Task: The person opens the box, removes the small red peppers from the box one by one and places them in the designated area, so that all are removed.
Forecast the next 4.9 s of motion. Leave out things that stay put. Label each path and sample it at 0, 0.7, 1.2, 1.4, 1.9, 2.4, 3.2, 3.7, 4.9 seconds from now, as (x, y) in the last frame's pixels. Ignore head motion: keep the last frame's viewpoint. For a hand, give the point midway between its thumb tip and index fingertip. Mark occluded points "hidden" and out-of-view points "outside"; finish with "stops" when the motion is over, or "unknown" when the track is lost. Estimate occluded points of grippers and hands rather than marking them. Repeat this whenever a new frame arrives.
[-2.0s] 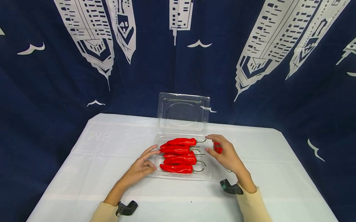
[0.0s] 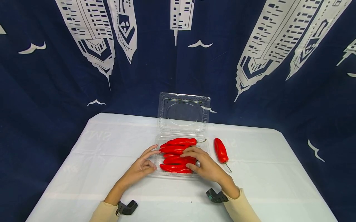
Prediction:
red chili pepper: (181, 160) (182, 161) (182, 161) (182, 161) (181, 162) (184, 160) (195, 151) (209, 143) (225, 142)
right hand: (188, 162) (187, 163) (187, 163) (186, 163) (185, 163) (187, 161) (198, 151) (211, 144) (228, 143)

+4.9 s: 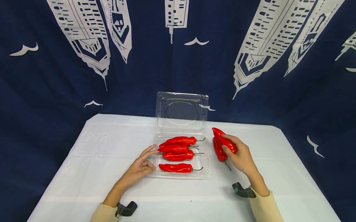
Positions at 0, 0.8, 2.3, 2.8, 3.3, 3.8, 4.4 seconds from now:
red chili pepper: (224, 140) (233, 142) (228, 146) (227, 148) stops
right hand: (227, 141) (237, 143) (232, 148) stops

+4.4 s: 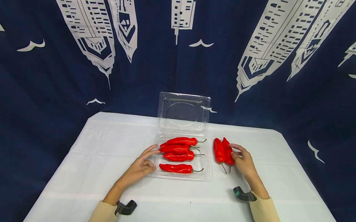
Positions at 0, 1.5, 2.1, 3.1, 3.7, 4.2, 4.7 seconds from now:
right hand: (235, 150) (226, 144) (218, 144) (201, 145) (193, 146) (189, 145) (187, 145)

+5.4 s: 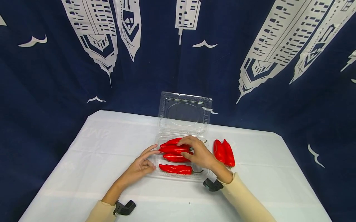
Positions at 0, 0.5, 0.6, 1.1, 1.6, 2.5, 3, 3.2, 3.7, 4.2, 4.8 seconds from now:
right hand: (184, 150) (183, 152) (182, 153) (182, 154) (181, 155) (178, 158) (178, 160) (179, 160) (179, 160) (179, 159) (185, 154)

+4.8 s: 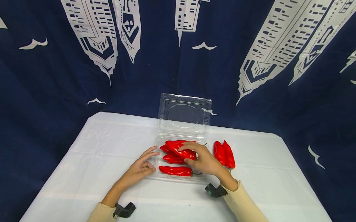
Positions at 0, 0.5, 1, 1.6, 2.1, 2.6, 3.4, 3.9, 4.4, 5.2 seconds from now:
red chili pepper: (181, 150) (186, 148) (194, 145) (202, 142) (210, 140) (219, 139) (232, 138) (237, 139) (240, 141) (245, 148)
right hand: (185, 156) (190, 154) (197, 152) (206, 148) (212, 145) (220, 143) (234, 143) (240, 143) (243, 143) (247, 150)

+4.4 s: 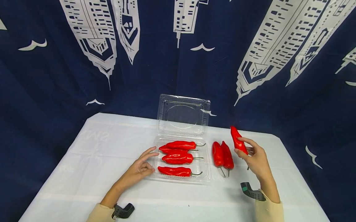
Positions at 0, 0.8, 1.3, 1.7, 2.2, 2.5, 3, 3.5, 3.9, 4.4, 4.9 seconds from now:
red chili pepper: (239, 141) (243, 148) (242, 151) (242, 154) (240, 156) (239, 157) (237, 155) stops
right hand: (241, 144) (245, 150) (245, 153) (243, 155) (241, 157) (241, 156) (240, 156) (240, 155) (241, 154) (242, 151) (242, 149)

